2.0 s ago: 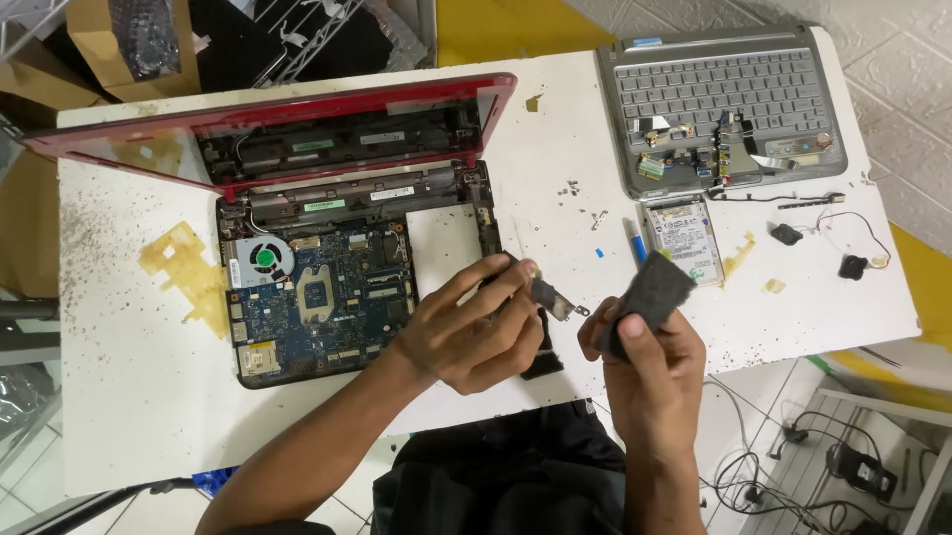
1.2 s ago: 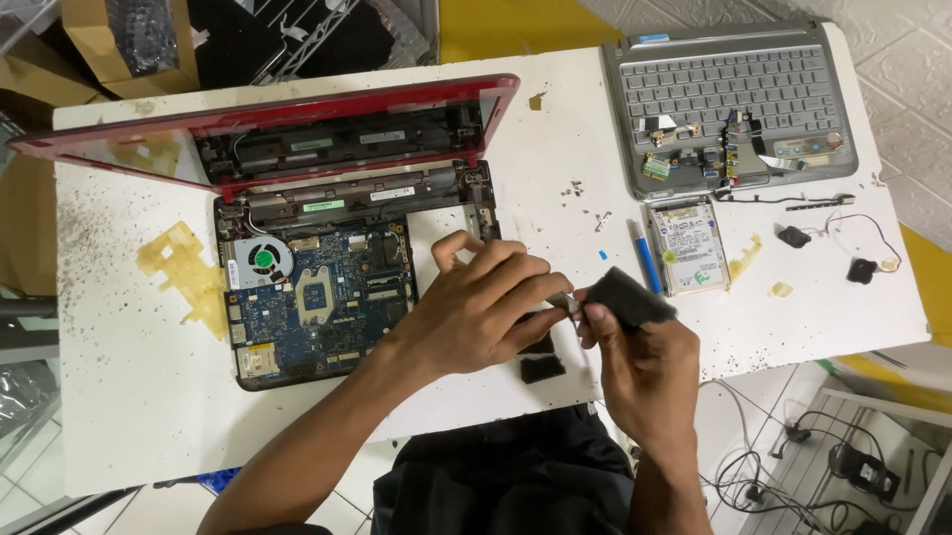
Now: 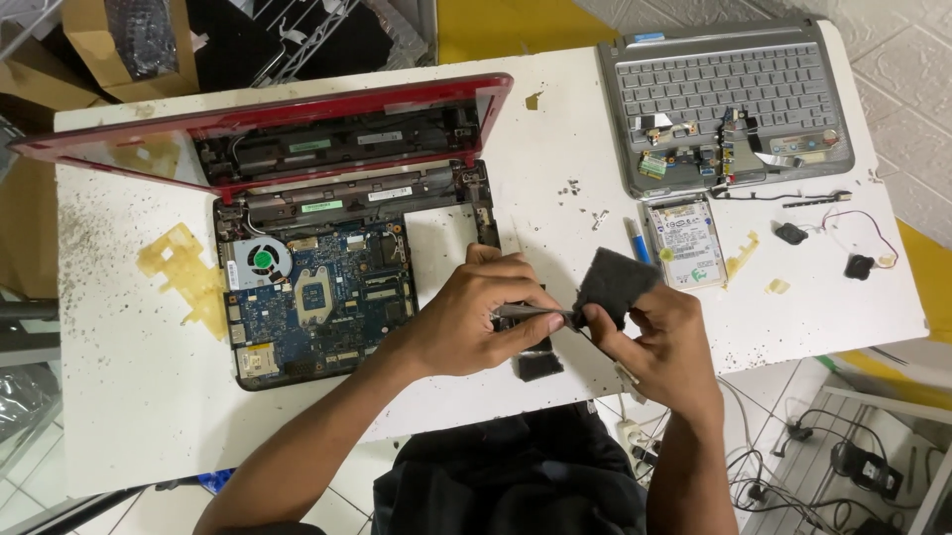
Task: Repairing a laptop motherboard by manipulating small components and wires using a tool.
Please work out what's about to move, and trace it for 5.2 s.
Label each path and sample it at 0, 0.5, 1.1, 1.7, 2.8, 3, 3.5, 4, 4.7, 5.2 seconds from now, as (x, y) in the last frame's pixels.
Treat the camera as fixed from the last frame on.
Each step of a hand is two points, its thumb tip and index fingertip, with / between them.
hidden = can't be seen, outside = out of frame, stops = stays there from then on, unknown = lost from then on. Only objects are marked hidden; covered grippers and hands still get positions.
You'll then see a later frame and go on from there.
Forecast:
flat laptop cable with white label: (562, 314) (551, 303) (555, 309) (564, 324) (564, 322) (559, 320) (556, 289) (565, 286) (555, 284) (553, 282)
large black foam pad: (614, 285) (641, 287) (579, 288) (661, 294) (615, 315) (584, 330) (548, 325) (602, 310) (611, 296) (593, 269)
left hand: (555, 322)/(553, 327) (546, 310)/(544, 315) (549, 311)/(539, 317) (559, 314)/(560, 308) (558, 324)/(552, 321) (561, 317)/(547, 319) (554, 289)/(562, 272) (557, 290)/(580, 269) (563, 299)/(578, 269) (559, 294)/(577, 276)
right hand: (591, 305)/(604, 333) (621, 319)/(695, 281) (578, 296)/(571, 293) (692, 301)/(695, 293) (607, 314)/(616, 303) (577, 335)/(579, 318) (565, 327)/(560, 317) (592, 293)/(591, 282) (598, 282)/(605, 280) (597, 273)/(577, 274)

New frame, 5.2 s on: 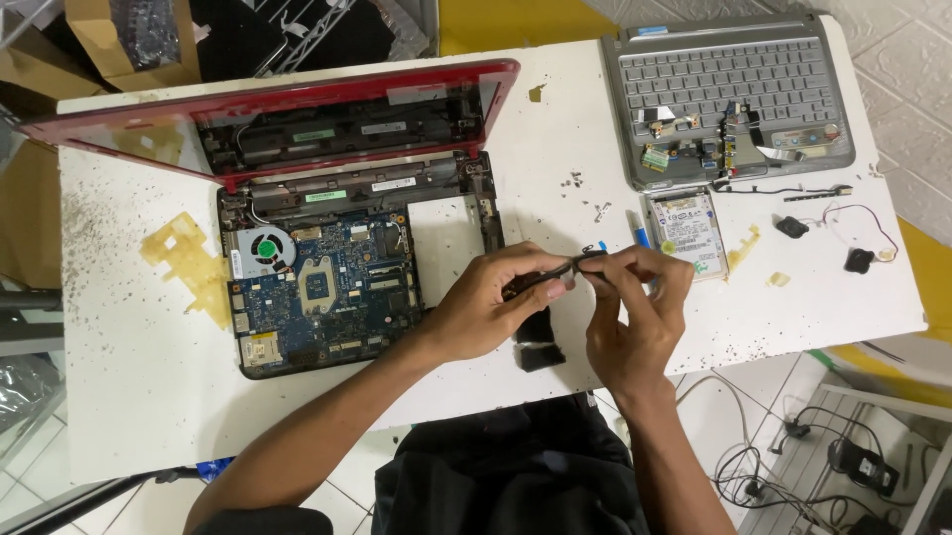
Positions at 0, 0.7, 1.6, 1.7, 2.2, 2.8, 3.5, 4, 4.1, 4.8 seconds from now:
flat laptop cable with white label: (558, 272) (565, 265) (554, 256) (552, 256) (539, 262) (549, 251) (561, 253) (563, 287) (558, 269) (534, 243)
large black foam pad: (598, 260) (597, 257) (593, 254) (598, 258) (609, 281) (583, 295) (568, 297) (569, 311) (564, 309) (561, 299)
left hand: (564, 284)/(581, 267) (566, 276)/(584, 255) (543, 267)/(566, 247) (541, 264)/(564, 244) (527, 255)/(564, 235) (543, 261)/(554, 261) (547, 273)/(558, 247) (556, 293)/(557, 283) (548, 281)/(550, 278) (528, 262)/(530, 262)
right hand: (601, 264)/(582, 264) (594, 259)/(583, 262) (584, 263)/(574, 261) (595, 261)/(587, 262) (612, 279)/(606, 268) (599, 282)/(603, 273) (576, 287)/(577, 274) (563, 285)/(569, 283) (563, 285)/(567, 281) (567, 273)/(568, 273)

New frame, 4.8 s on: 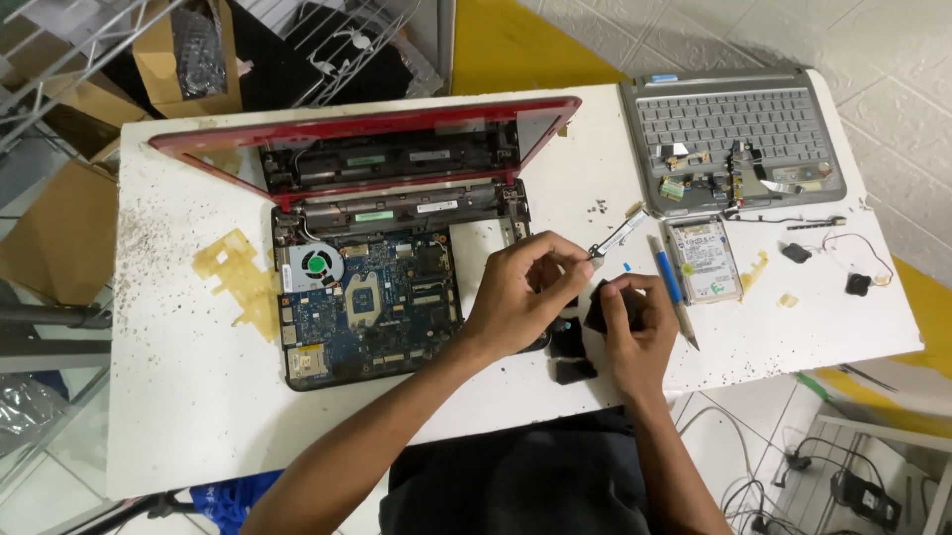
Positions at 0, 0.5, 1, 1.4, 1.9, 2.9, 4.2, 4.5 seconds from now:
large black foam pad: (605, 309) (625, 302) (633, 285) (641, 282) (629, 281) (642, 266) (653, 287) (658, 287)
left hand: (588, 270)/(588, 271) (599, 269)/(599, 266) (587, 243)/(581, 237) (588, 251)/(586, 237) (584, 253)/(582, 231) (600, 277)/(609, 255) (597, 264)/(567, 272) (601, 265)/(568, 272)
right hand: (612, 285)/(612, 285) (622, 285)/(620, 285) (619, 284)/(622, 280) (632, 282)/(633, 275) (623, 278)/(624, 273) (621, 259)/(631, 251) (636, 289)/(658, 260) (629, 296)/(661, 246)

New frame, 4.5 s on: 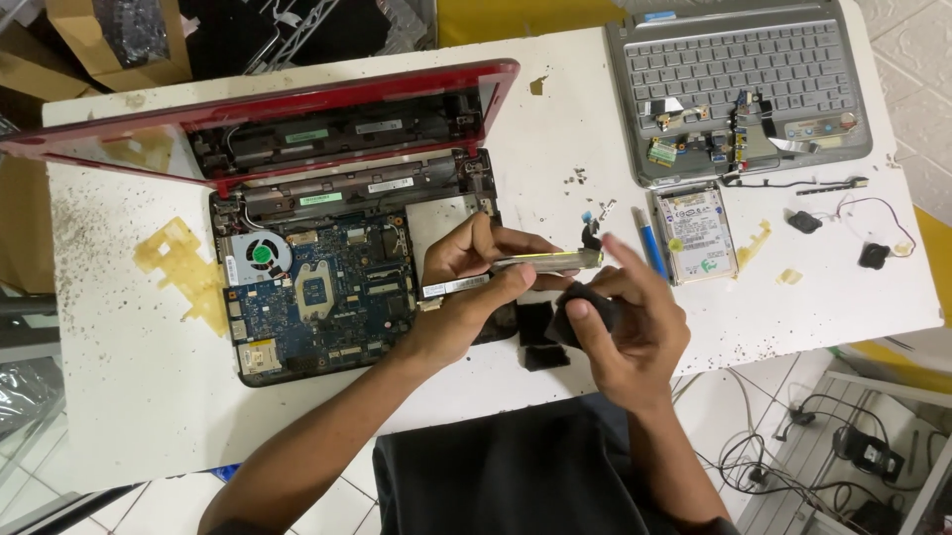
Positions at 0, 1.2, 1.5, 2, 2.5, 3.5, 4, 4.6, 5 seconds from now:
flat laptop cable with white label: (533, 263) (511, 286) (507, 290) (503, 292) (496, 298) (492, 297) (492, 306) (492, 313) (487, 315)
large black foam pad: (583, 314) (611, 349) (659, 318) (601, 315) (596, 304) (548, 249) stops
blue-handled craft knife: (656, 256) (656, 256) (656, 256) (656, 256) (656, 256) (656, 256) (662, 289) (674, 426) (655, 422)
left hand: (537, 273)/(505, 277) (553, 313)/(566, 284) (554, 320)/(568, 291) (559, 323)/(566, 291) (547, 316)/(562, 297) (545, 320)/(559, 296) (543, 330)/(555, 312) (553, 333)/(564, 321) (549, 344)/(559, 321)
right hand: (581, 299)/(616, 243) (614, 338)/(666, 292) (675, 319)/(706, 313) (594, 314)/(608, 276) (582, 309)/(590, 285) (636, 290)/(672, 290) (674, 308)/(662, 331) (642, 415)/(680, 399) (617, 383)/(637, 411)

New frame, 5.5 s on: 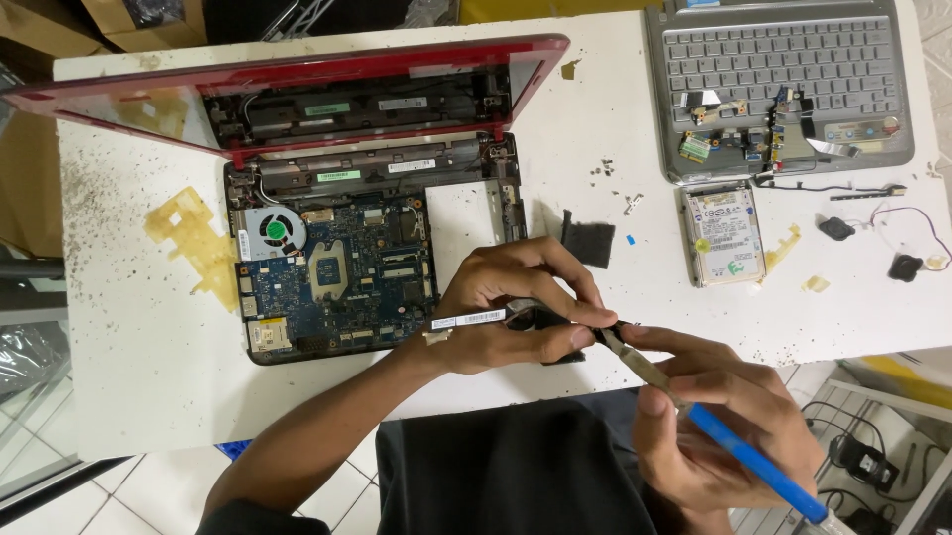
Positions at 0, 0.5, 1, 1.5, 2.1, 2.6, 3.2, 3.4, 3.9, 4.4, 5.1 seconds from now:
blue-handled craft knife: (711, 425) (734, 422) (749, 415) (769, 438) (759, 431) (742, 438) (727, 431) (729, 433) (728, 430) (727, 429) (737, 430)
right hand: (644, 379)/(670, 387) (664, 369)/(684, 375) (671, 364)/(699, 367) (687, 396)/(711, 390) (684, 385)/(701, 388) (668, 393)/(702, 386) (653, 386)/(677, 380) (652, 385)/(677, 380) (646, 383)/(677, 380) (651, 379)/(671, 378) (665, 392)/(687, 380)

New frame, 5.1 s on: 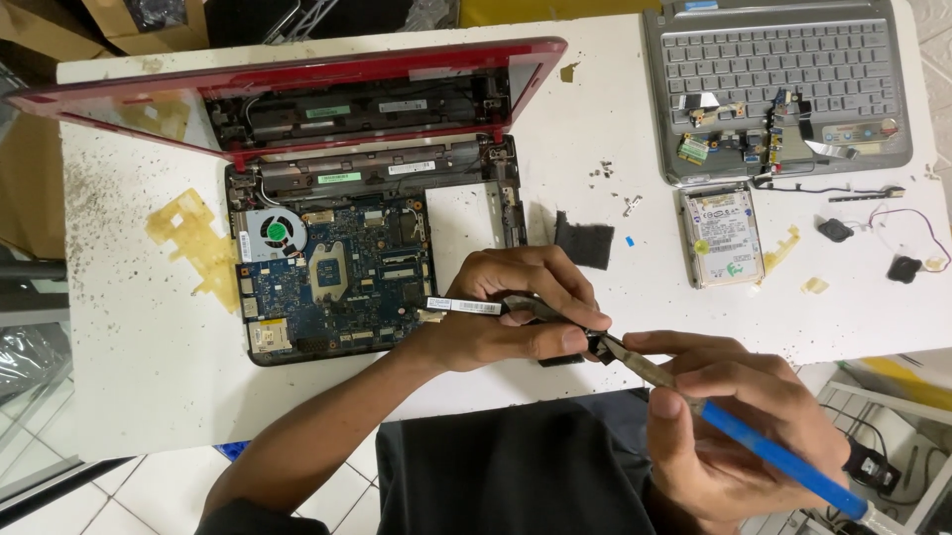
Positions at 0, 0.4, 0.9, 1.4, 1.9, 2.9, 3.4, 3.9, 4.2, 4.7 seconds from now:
right hand: (662, 391)/(684, 379) (664, 380)/(683, 378) (645, 379)/(673, 381) stops

